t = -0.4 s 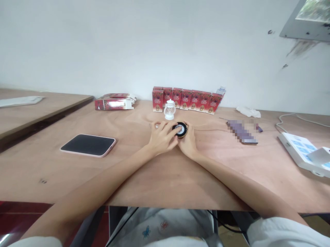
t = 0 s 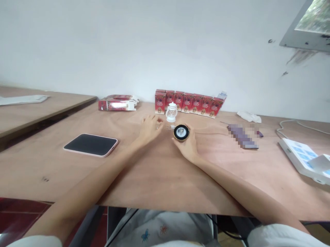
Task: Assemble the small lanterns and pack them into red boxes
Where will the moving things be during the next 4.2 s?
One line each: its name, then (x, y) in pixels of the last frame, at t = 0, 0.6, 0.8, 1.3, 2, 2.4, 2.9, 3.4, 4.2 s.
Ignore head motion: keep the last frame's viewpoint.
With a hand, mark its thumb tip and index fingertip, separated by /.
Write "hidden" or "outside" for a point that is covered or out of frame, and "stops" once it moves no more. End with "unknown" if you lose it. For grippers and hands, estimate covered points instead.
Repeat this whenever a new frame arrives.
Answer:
small white battery cover: (158, 130) (157, 133) (158, 128) (178, 128) (181, 132) (181, 132) (181, 132) stops
left hand: (161, 125)/(162, 124) (160, 134)/(158, 135) (162, 124)/(158, 126) (175, 131)/(177, 132) (176, 137)/(181, 139) (176, 136)/(182, 137) (180, 135)/(179, 124) (181, 137)/(178, 129) (181, 134)/(182, 127)

